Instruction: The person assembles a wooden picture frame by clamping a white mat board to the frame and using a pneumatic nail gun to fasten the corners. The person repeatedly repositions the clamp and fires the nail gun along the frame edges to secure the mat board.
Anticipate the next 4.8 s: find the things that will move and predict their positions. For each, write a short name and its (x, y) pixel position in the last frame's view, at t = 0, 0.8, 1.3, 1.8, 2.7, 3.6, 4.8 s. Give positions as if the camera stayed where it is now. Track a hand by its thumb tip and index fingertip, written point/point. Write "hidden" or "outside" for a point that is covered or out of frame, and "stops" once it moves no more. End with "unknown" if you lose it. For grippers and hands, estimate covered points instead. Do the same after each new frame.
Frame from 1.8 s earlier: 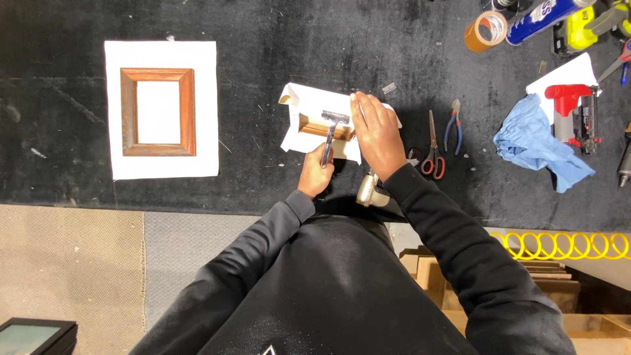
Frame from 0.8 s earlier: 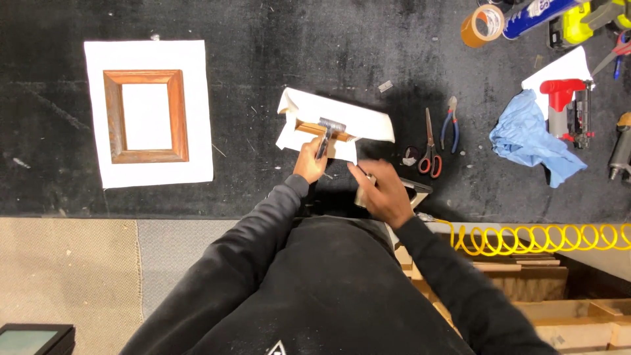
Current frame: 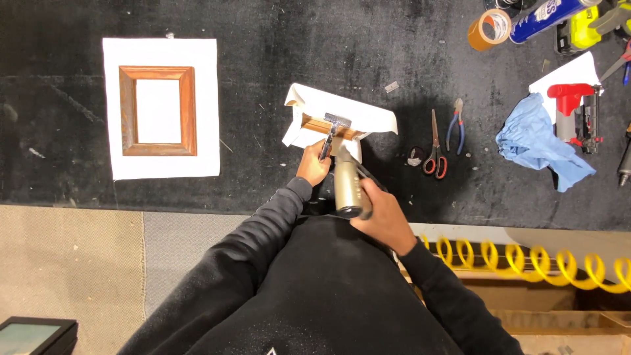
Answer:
metal canvas clamping pliers: (330, 136) (327, 121) (341, 127) (338, 126) (337, 128) (324, 134) (346, 141)
gold pneumatic nail gun: (352, 182) (333, 155) (323, 155) (315, 154) (317, 153) (430, 177) (430, 177)
left hand: (327, 157)/(327, 157) (338, 159)/(338, 144) (341, 158)/(341, 133) (341, 160)/(340, 140) (343, 157)/(341, 149) (321, 161)/(321, 161) (344, 178)/(349, 163)
right hand: (352, 216)/(354, 189) (321, 178)/(336, 161) (307, 178)/(327, 161) (303, 180)/(325, 163) (308, 180)/(327, 164) (387, 152)/(405, 141) (388, 131)/(382, 131)

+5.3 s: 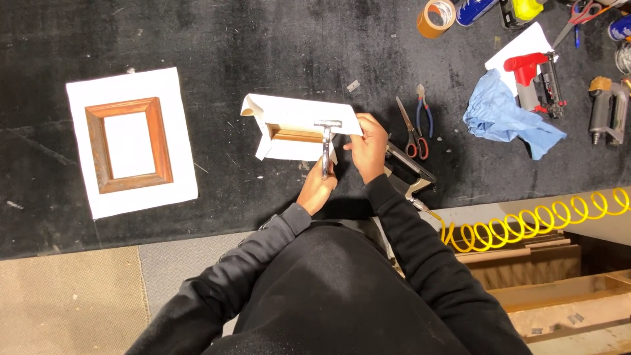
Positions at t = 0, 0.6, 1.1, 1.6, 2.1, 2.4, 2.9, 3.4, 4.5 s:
metal canvas clamping pliers: (326, 144) (320, 133) (317, 134) (322, 134) (319, 146) (319, 143) (319, 149) (319, 152) (319, 143)
gold pneumatic nail gun: (400, 170) (400, 170) (400, 170) (400, 170) (400, 170) (400, 170) (400, 170) (386, 163) (333, 162)
left hand: (333, 182)/(332, 172) (328, 174)/(329, 163) (327, 166)/(330, 157) (327, 169)/(325, 168) (319, 167)/(319, 167) (319, 160)/(320, 160) (317, 165)/(318, 164) (316, 171)/(317, 169) (329, 163)/(326, 151)
right hand: (349, 125)/(343, 126) (346, 108)/(339, 106) (345, 107)/(339, 104) (349, 114)/(344, 116) (351, 123)/(347, 129) (351, 128)/(348, 129) (356, 148)/(359, 131) (382, 185)/(388, 164) (324, 185)/(337, 168)

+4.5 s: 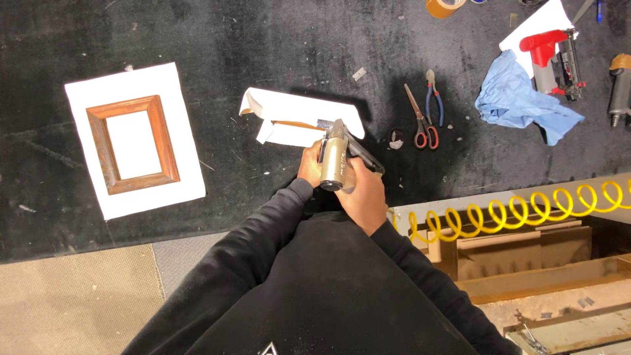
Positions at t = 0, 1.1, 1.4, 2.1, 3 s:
wooden frame wrapped in white canvas: (302, 116) (303, 112) (306, 105) (312, 102) (309, 99)
metal canvas clamping pliers: (323, 136) (312, 134) (314, 127) (320, 123) (314, 110)
gold pneumatic nail gun: (339, 161) (341, 172) (342, 148) (324, 118) (306, 119)
left hand: (334, 157)/(331, 145) (310, 154)/(311, 152) (312, 144)/(313, 142) (318, 130)/(319, 131) (326, 126)/(318, 131)
right hand: (330, 183)/(343, 165) (343, 190)/(345, 169) (343, 173)/(349, 151) (320, 154)/(335, 137) (302, 158)/(320, 140)

